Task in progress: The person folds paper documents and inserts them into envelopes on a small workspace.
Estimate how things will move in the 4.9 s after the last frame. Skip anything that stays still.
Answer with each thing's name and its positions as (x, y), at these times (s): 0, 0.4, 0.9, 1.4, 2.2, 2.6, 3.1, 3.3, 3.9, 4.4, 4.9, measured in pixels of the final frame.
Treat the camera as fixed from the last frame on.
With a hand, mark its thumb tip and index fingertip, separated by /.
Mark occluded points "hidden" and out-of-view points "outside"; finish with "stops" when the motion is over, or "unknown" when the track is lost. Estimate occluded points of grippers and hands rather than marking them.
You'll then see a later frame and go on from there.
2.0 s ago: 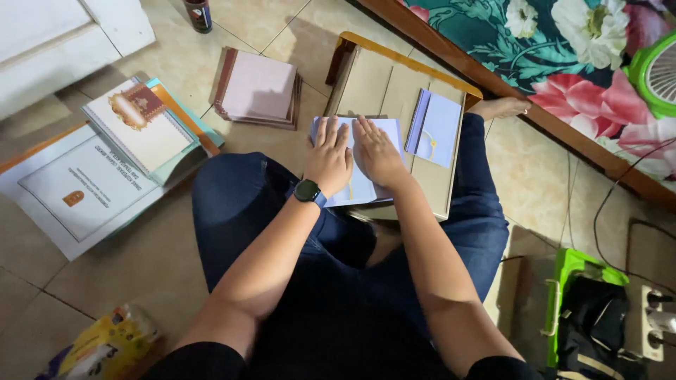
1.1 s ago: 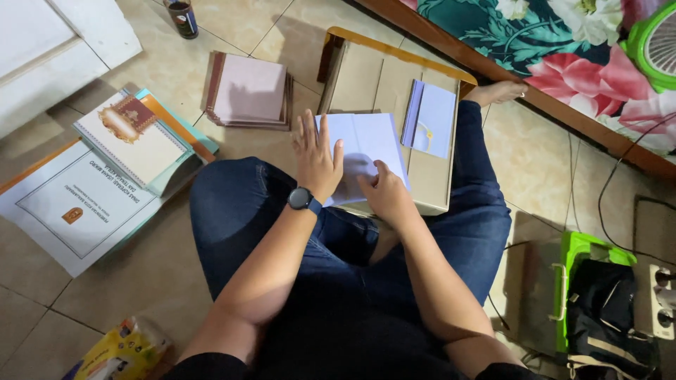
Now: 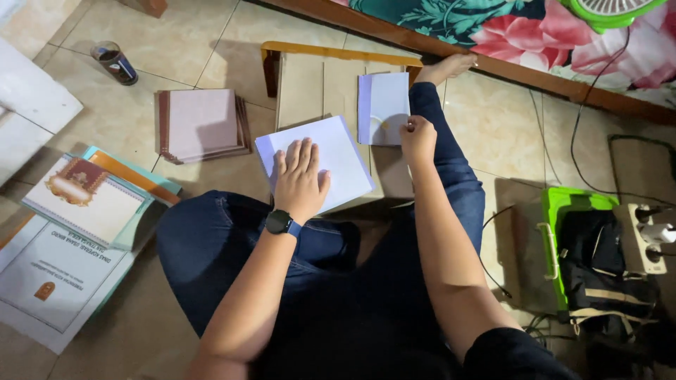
lavender folding invitation card: (315, 167) (315, 167) (300, 171) (289, 168) (284, 171) (280, 171) (283, 171) (276, 176) stops
left hand: (329, 173)/(316, 146) (327, 172)/(313, 144) (320, 170)/(313, 146) (319, 168)/(315, 151) (304, 149)/(306, 149) (300, 147)/(305, 150) (287, 163)/(265, 116) (297, 165)/(302, 136) (300, 162)/(292, 139) stops
right hand: (404, 128)/(407, 122) (397, 133)/(407, 122) (351, 173)/(362, 158) (323, 188)/(307, 162) (312, 201)/(314, 156) (311, 203)/(305, 170) (328, 185)/(313, 166) (320, 194)/(309, 174) (303, 147)/(291, 125) (319, 178)/(306, 153) (316, 177)/(310, 146)

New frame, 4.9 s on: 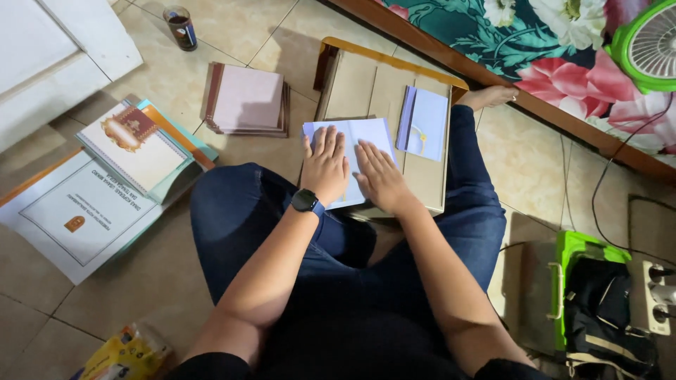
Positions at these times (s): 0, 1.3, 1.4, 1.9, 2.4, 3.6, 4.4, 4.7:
lavender folding invitation card: (331, 165) (365, 140) (367, 137) (428, 123) stops
lavender folding invitation card: hidden (321, 142) (321, 142) (321, 142) (321, 142) (340, 162) (328, 167) (331, 166)
left hand: (346, 159)/(341, 135) (356, 151)/(341, 134) (360, 147)/(345, 131) (373, 168)/(366, 142) (372, 171)/(361, 141) (328, 141)/(325, 111) (339, 149)/(338, 130) (340, 150)/(338, 129)
right hand: (357, 175)/(358, 145) (383, 170)/(391, 147) (389, 169)/(395, 144) (444, 140)/(450, 126) (432, 145)/(449, 129) (362, 186)/(356, 174) (350, 153)/(346, 127) (363, 194)/(354, 166)

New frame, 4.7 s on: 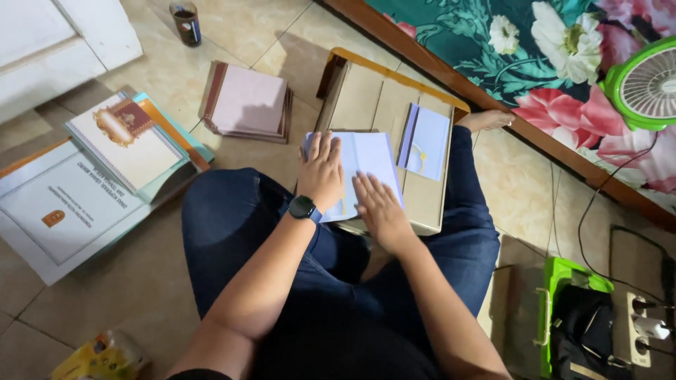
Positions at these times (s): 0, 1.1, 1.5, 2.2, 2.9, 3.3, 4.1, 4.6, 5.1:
lavender folding invitation card: (332, 176) (337, 176) (338, 170) (429, 144) stops
lavender folding invitation card: hidden hidden (402, 165) (402, 165) (402, 165) (385, 177) (360, 182) stops
left hand: (339, 161)/(339, 140) (336, 159)/(334, 128) (326, 156)/(306, 127) (374, 189)/(369, 164) (373, 185)/(361, 160) (367, 186)/(360, 160) (350, 158)/(357, 132) (353, 167)/(353, 144) (353, 167)/(351, 144)
right hand: (360, 206)/(353, 178) (365, 190)/(369, 185) (357, 190)/(362, 179) (424, 170)/(435, 158) (429, 166)/(450, 155) (386, 187)/(397, 175) (359, 208)/(357, 195) (369, 206)/(359, 188) (369, 206)/(360, 181)

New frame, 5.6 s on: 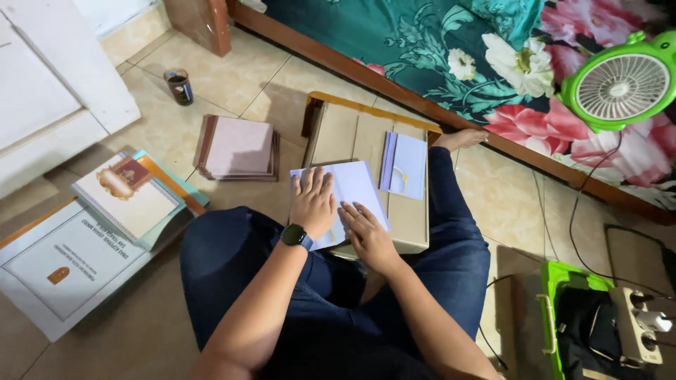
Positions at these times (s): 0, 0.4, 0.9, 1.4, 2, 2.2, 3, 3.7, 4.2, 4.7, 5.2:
lavender folding invitation card: (319, 206) (317, 208) (316, 208) (314, 210) (317, 212) (320, 210) (373, 173) (411, 167) (406, 172) stops
lavender folding invitation card: hidden hidden hidden hidden hidden hidden (338, 187) (338, 187) (337, 198) (319, 201) (321, 203)
left hand: (332, 196)/(330, 174) (332, 196)/(327, 175) (329, 196)/(324, 175) (328, 197)/(324, 177) (323, 201)/(323, 180) (307, 197)/(285, 173) (359, 193)/(345, 166) (358, 215)/(346, 189) (350, 225)/(344, 194) (352, 224)/(346, 196) (351, 219)/(345, 196)
right hand: (350, 231)/(340, 208) (352, 226)/(339, 204) (333, 196)/(329, 174) (335, 192)/(326, 171) (347, 232)/(349, 217) (339, 228)/(350, 213) (395, 198)/(407, 183) (409, 198)/(417, 191) (378, 213)/(385, 196) (373, 217)/(379, 194) (371, 222)/(372, 210)

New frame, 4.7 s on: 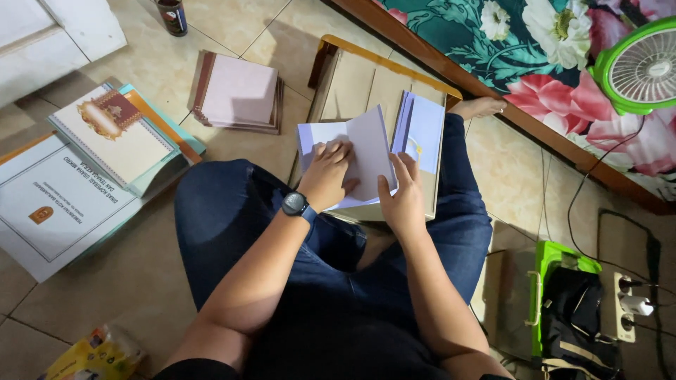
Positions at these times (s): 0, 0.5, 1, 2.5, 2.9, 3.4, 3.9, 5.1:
lavender folding invitation card: (346, 160) (346, 163) (346, 165) (349, 154) (326, 165) (324, 163) (327, 163) (426, 128)
left hand: (357, 183)/(352, 152) (357, 178)/(351, 152) (355, 176)/(351, 153) (342, 159)/(338, 132) (338, 156)/(337, 131) (336, 150)/(333, 129) (317, 150)/(295, 126) (364, 172)/(357, 143)
right hand: (381, 178)/(391, 154) (378, 183)/(380, 170) (386, 192)/(396, 183) (374, 185)/(367, 166) (356, 191)/(347, 173) (346, 147)/(336, 124) (361, 196)/(357, 168) (432, 155)/(434, 137)

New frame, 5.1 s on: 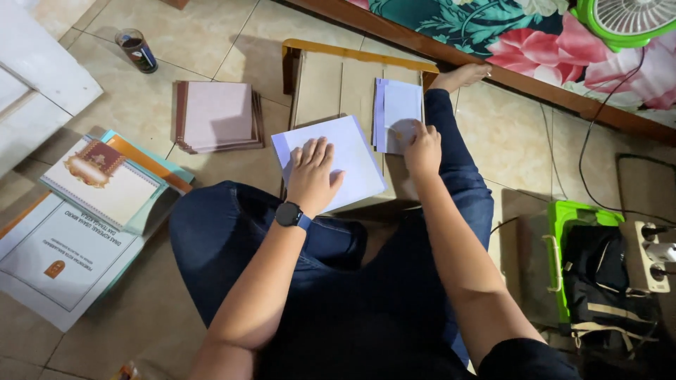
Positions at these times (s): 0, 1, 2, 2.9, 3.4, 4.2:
lavender folding invitation card: (328, 165) (318, 162) (294, 176) (295, 177) (299, 174) (302, 172)
left hand: (343, 172)/(332, 145) (341, 174)/(328, 146) (316, 158)/(312, 137) (313, 157)/(309, 135) (309, 157)/(307, 135) (287, 155)/(270, 146)
right hand: (415, 140)/(413, 123) (361, 170)/(369, 151) (340, 189)/(332, 183) (327, 175)/(320, 149) (317, 156)/(312, 130) (322, 196)/(323, 172)

